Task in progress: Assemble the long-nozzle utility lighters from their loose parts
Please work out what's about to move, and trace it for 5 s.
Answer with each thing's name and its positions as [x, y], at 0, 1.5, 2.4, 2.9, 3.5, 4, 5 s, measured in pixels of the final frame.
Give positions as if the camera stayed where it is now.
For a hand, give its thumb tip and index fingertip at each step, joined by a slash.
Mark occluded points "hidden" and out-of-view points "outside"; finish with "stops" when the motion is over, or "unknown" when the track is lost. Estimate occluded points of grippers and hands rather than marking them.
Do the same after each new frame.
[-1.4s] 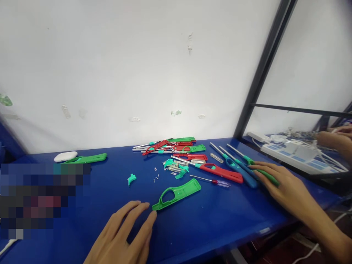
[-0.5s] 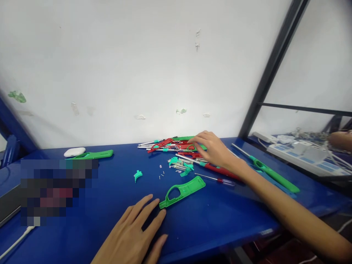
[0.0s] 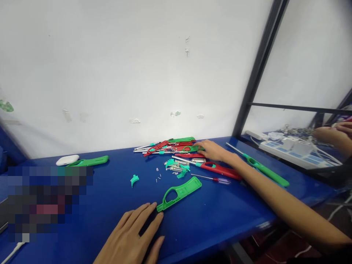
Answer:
green lighter shell half with open inner side: [181, 140] hidden [179, 141] [180, 144] [160, 191] [165, 196] [176, 205]
green lighter shell half: [193, 149] [189, 140] hidden hidden [200, 151] stops
left hand: [161, 236]/[164, 212] [159, 235]/[165, 213] [156, 230]/[164, 214] [154, 228]/[162, 213] [140, 215]/[137, 190] unknown
right hand: [195, 152]/[193, 147] [194, 143]/[196, 144] [183, 144]/[181, 138] [194, 142]/[192, 143] [174, 176]/[177, 182] [181, 154]/[177, 152] [183, 158]/[181, 157]

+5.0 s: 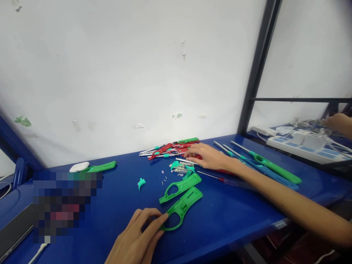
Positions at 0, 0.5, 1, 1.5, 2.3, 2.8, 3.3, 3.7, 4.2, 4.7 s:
green lighter shell half with open inner side: [182, 207] [188, 211] [188, 211] [189, 210] [188, 210] [187, 211] [186, 211] [186, 212] [178, 219] [182, 214]
metal nozzle tube with teal collar and wires: [166, 155] [166, 155] [166, 155] [167, 157] [167, 159] [167, 159] [172, 153] [169, 169] [153, 226] [152, 226]
left hand: [161, 227]/[170, 214] [160, 229]/[173, 221] [160, 230]/[172, 222] [161, 228]/[172, 219] [161, 231]/[172, 220] [157, 228]/[171, 222] [157, 228]/[172, 221] [142, 226]/[162, 207] [153, 232]/[164, 212] [150, 230]/[161, 214]
right hand: [187, 159]/[185, 158] [182, 168]/[183, 166] [190, 155]/[187, 149] [190, 156]/[187, 150] [191, 158]/[189, 153] [175, 162]/[172, 156] [179, 154]/[177, 148] [188, 160]/[182, 162] [174, 219]/[163, 207] [180, 209]/[175, 208]

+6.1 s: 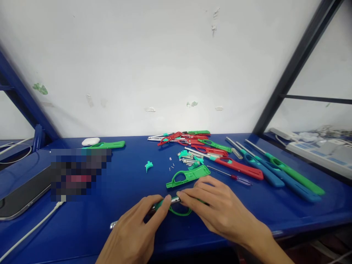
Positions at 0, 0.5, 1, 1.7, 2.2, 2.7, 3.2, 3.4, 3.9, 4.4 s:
metal nozzle tube with teal collar and wires: [157, 207] [156, 207] [154, 207] [142, 206] [142, 207] [144, 207] [145, 207] [146, 207] [148, 208] [146, 215]
left hand: [142, 214]/[170, 200] [147, 214]/[171, 200] [154, 215]/[174, 196] [146, 205]/[163, 202] [151, 207]/[164, 200] [150, 210]/[165, 202] [151, 210]/[163, 201] [151, 210]/[164, 202] [147, 212]/[166, 205] [149, 218]/[166, 210]
right hand: [188, 199]/[179, 198] [186, 202]/[178, 196] [185, 199]/[176, 197] [174, 206]/[162, 205] [179, 219]/[172, 192] [187, 219]/[179, 200] [187, 218]/[179, 196] [187, 220]/[178, 194] [189, 231]/[176, 210] [189, 232]/[176, 211]

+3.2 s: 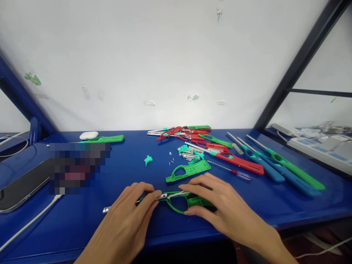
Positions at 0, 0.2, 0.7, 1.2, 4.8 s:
green lighter shell half with open inner side: [190, 202] [191, 202] [191, 202] [191, 203] [204, 229]
metal nozzle tube with teal collar and wires: [144, 201] [145, 201] [147, 202] [145, 209] [158, 223]
left hand: [150, 204]/[162, 195] [151, 204]/[164, 196] [146, 206]/[165, 199] [149, 211]/[165, 204] [159, 241]/[182, 226]
right hand: [187, 212]/[178, 190] [187, 214]/[178, 188] [189, 224]/[176, 204] [188, 225]/[175, 205] [193, 208]/[191, 222]

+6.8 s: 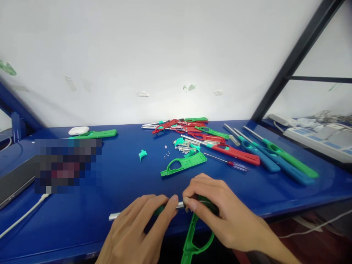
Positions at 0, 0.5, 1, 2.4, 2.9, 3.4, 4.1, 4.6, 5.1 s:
green lighter shell half with open inner side: [197, 219] [197, 219] [199, 217] [202, 212] [191, 200] [189, 201] stops
metal nozzle tube with teal collar and wires: [157, 210] [160, 218] [160, 216] [151, 210] [143, 207] [137, 210] stops
left hand: [158, 214]/[174, 202] [161, 220]/[178, 209] [166, 216]/[179, 207] [157, 210]/[171, 194] [157, 203]/[170, 191] [153, 206]/[167, 193] [149, 209]/[164, 194] [146, 212]/[166, 200] [150, 205]/[165, 210]
right hand: [186, 201]/[187, 209] [187, 201]/[190, 214] [188, 196]/[193, 210] [204, 222]/[189, 184] [191, 214]/[184, 186] [192, 207]/[183, 194] [192, 207]/[181, 196] [192, 208]/[179, 193] [192, 208]/[180, 197]

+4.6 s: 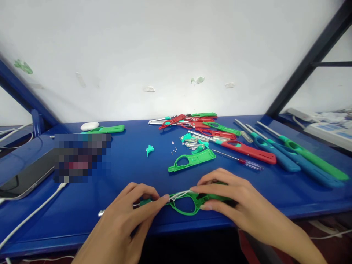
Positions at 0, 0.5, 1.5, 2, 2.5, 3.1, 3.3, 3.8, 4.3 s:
left hand: [154, 206]/[174, 196] [157, 199]/[172, 205] [158, 197]/[167, 207] [159, 196]/[167, 191] [156, 197]/[168, 193] [159, 205]/[170, 195] [158, 206]/[169, 194] [157, 196]/[167, 195] [158, 195]/[166, 193]
right hand: [200, 205]/[187, 189] [200, 206]/[188, 194] [202, 204]/[191, 192] [203, 203]/[193, 188] [177, 198]/[170, 191] [183, 194]/[176, 200] [182, 194]/[176, 199] [183, 191]/[170, 194] [182, 191]/[172, 196]

